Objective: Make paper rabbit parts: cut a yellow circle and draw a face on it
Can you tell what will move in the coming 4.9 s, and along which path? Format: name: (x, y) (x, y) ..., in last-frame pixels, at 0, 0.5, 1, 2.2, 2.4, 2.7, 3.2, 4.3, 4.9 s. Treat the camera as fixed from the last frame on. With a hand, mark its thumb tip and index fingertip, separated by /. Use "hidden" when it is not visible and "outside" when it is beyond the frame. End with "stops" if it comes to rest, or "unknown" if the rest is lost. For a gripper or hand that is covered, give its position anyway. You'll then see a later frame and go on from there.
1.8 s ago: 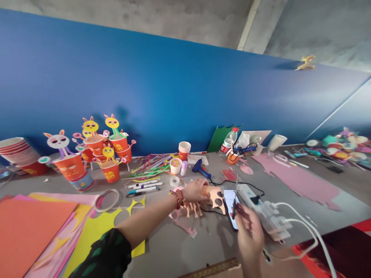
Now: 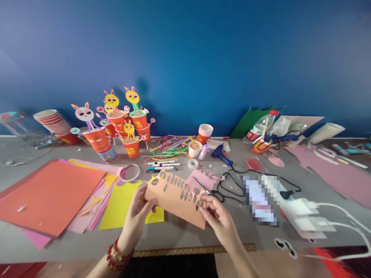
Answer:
peach paper sheet with cut-out holes: (177, 198) (183, 205) (189, 207) (192, 208) (189, 206) stops
black-handled scissors: (206, 192) (207, 192) (207, 192) (204, 183) (208, 185) stops
white pen with black tip: (163, 171) (163, 171) (163, 171) (163, 171) (163, 171) (162, 170) (188, 187) (201, 239) (205, 241)
small black pen cap: (150, 172) (150, 172) (150, 172) (150, 172) (150, 172) (150, 169) (171, 187) (175, 247) (164, 232)
left hand: (155, 198)/(151, 187) (162, 215)/(161, 194) (165, 217)/(171, 206) (167, 231)/(177, 219) (171, 233)/(177, 219) (173, 236)/(178, 217) (172, 187)/(174, 183) (173, 246)/(162, 263) (182, 253)/(171, 254)
right hand: (202, 207)/(200, 201) (209, 204)/(204, 199) (213, 203)/(206, 198) (203, 186)/(200, 187) (180, 174)/(177, 175) (173, 171)/(172, 173) (190, 186)/(192, 189) (180, 230)/(185, 247) (176, 234)/(179, 243)

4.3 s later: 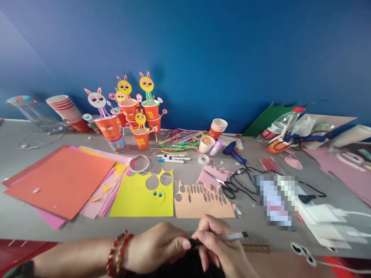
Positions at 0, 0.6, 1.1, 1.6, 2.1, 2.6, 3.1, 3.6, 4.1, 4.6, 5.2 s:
white pen with black tip: (223, 239) (227, 242) (267, 219) (256, 218) (245, 226) (244, 212) (257, 228) (260, 240) (262, 228) (257, 222) (263, 220)
small black pen cap: (193, 243) (178, 226) (169, 216) (185, 228) (180, 226) (180, 226) (193, 233) (207, 233) (206, 230) (219, 240) (223, 232)
left hand: (192, 242)/(177, 258) (199, 250)/(185, 249) (167, 219)/(165, 223) (184, 229)/(187, 227) (177, 226)/(185, 220) (177, 225)/(186, 219) (190, 233)/(197, 228) (207, 238)/(206, 229) (205, 233)/(208, 226) (218, 242)/(217, 235) (223, 236)/(224, 226)
right hand: (198, 227)/(201, 244) (194, 230)/(195, 239) (255, 206)/(255, 211) (237, 199)/(227, 199) (226, 207)/(220, 202) (230, 196)/(224, 190) (233, 205)/(224, 200) (239, 215)/(229, 207) (243, 204)/(234, 194) (236, 206)/(234, 204) (239, 209)/(242, 217)

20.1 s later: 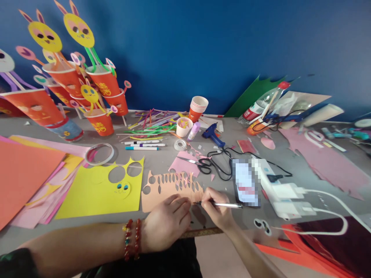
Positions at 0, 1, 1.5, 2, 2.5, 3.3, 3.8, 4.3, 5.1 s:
right hand: (204, 199)/(209, 209) (205, 193)/(206, 200) (203, 193)/(205, 200) (203, 192)/(205, 200) (203, 192)/(205, 200) (205, 193)/(207, 201) (206, 194)/(209, 203) (206, 195)/(210, 205) (206, 198)/(211, 208)

